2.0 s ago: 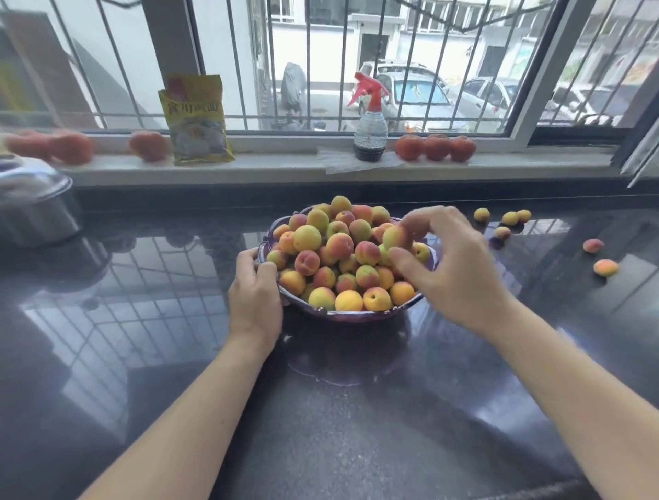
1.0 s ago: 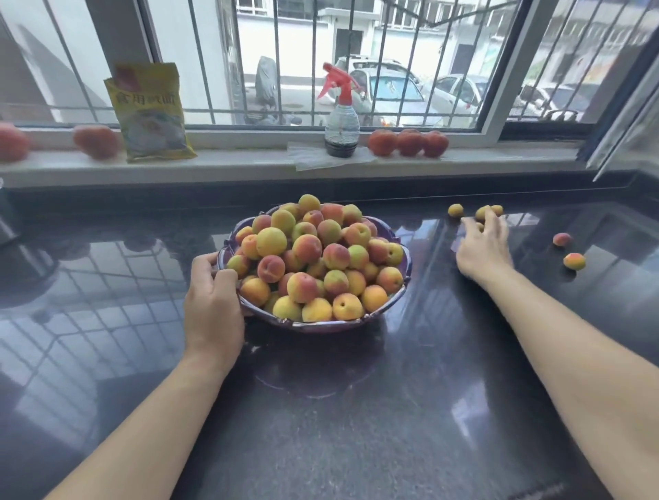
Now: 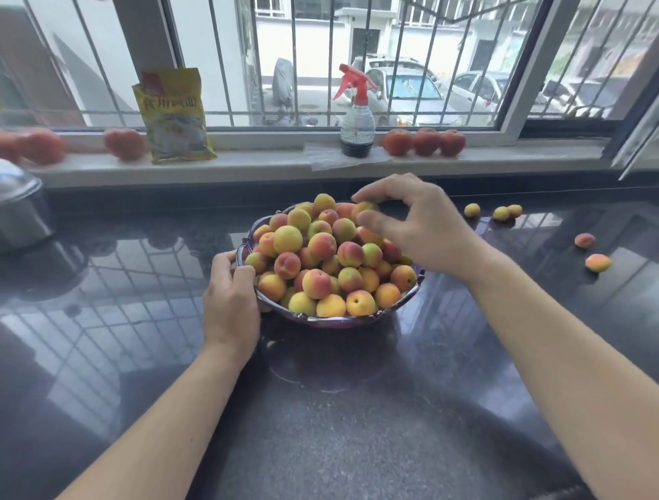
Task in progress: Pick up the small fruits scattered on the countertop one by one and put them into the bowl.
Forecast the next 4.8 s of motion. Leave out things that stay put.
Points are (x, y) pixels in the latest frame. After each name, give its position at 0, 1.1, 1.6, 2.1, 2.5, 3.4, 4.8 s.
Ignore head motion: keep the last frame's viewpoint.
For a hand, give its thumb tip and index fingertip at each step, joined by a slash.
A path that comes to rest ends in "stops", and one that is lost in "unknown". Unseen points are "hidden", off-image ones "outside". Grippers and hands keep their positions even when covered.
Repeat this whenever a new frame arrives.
blushed yellow apricot: (366, 212) (350, 232) stops
yellow apricot: (472, 211) hidden (408, 249) (343, 277) stops
orange-yellow apricot: (597, 263) (597, 263) (597, 263) (597, 263) (544, 260) (400, 252) (407, 251)
left hand: (248, 267)/(258, 259) (246, 268)/(257, 258) (247, 267)/(257, 260) (243, 267)/(263, 263) (260, 284)/(259, 263) (241, 251)/(270, 258) (240, 254)/(264, 265)
right hand: (360, 214)/(355, 198) (455, 216)/(454, 212) (401, 252)/(411, 234) (497, 264)/(496, 252) (566, 265)/(575, 259) (395, 254)/(399, 245) (490, 222)/(499, 217)

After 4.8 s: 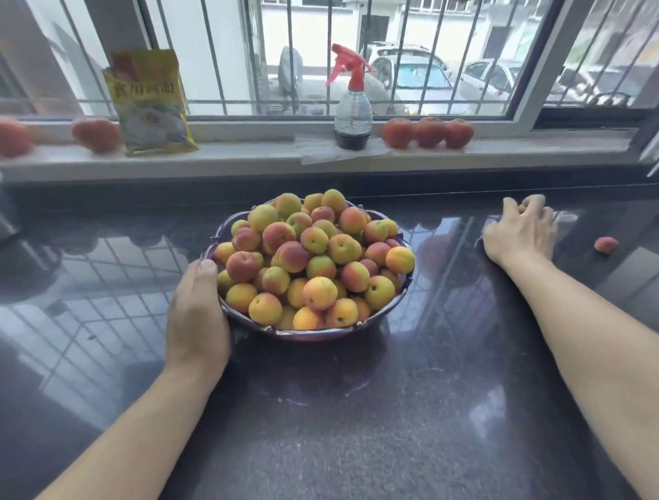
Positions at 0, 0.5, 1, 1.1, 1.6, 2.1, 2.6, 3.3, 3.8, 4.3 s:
yellow-red apricot: (523, 207) (523, 207) (523, 207) (523, 207) (510, 210) (496, 213) (390, 240) (448, 242) stops
reddish apricot: (605, 245) (605, 245) (605, 245) (605, 245) (605, 245) (605, 245) (605, 245) (580, 242) (562, 240) (403, 205)
left hand: (204, 262)/(234, 274) (204, 261)/(230, 276) (202, 262)/(232, 279) (203, 261)/(234, 277) (203, 264)/(228, 282) (204, 264)/(231, 281) (206, 264)/(233, 278) (266, 266)/(278, 260) (282, 258)/(289, 252) (280, 260)/(301, 272)
right hand: (499, 222)/(509, 217) (498, 230)/(503, 225) (359, 234)/(357, 221) (374, 212)/(367, 207) (485, 218)/(498, 200) (498, 220)/(498, 215) (387, 250)/(394, 227) (580, 253)/(602, 230) (565, 250)/(553, 244) (408, 194)/(406, 195)

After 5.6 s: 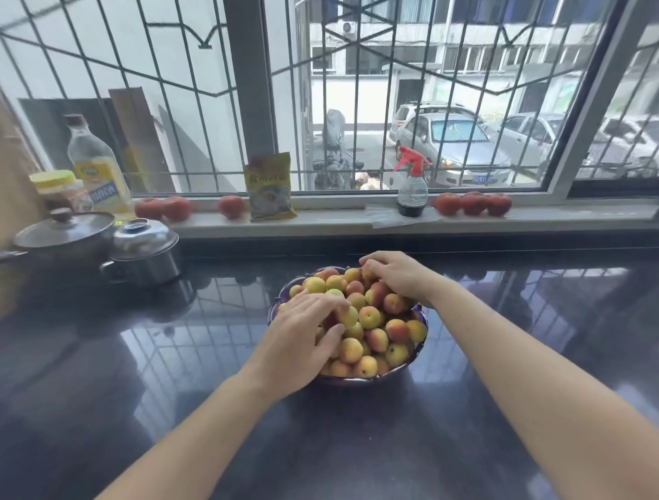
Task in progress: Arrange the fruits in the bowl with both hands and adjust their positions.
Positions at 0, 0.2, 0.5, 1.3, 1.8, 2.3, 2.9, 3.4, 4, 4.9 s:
reddish apricot: (371, 272) (380, 269) (392, 280) hidden hidden hidden hidden hidden hidden hidden
left hand: (339, 325)/(346, 312) (349, 317)/(351, 307) (332, 305)/(332, 290) (292, 300)/(297, 289) (265, 287)/(284, 283) (324, 288)/(326, 265) (306, 272)/(302, 265) (321, 256)/(315, 262) (328, 284)/(337, 271) (281, 314)/(269, 294)
right hand: (369, 261)/(359, 262) (387, 257)/(372, 263) (399, 266)/(389, 270) (378, 363)/(380, 341) (308, 327)/(311, 302) (381, 287)/(382, 272) (342, 268)/(341, 267) (362, 254)/(359, 268) (396, 268)/(387, 262) (364, 326)/(361, 304)

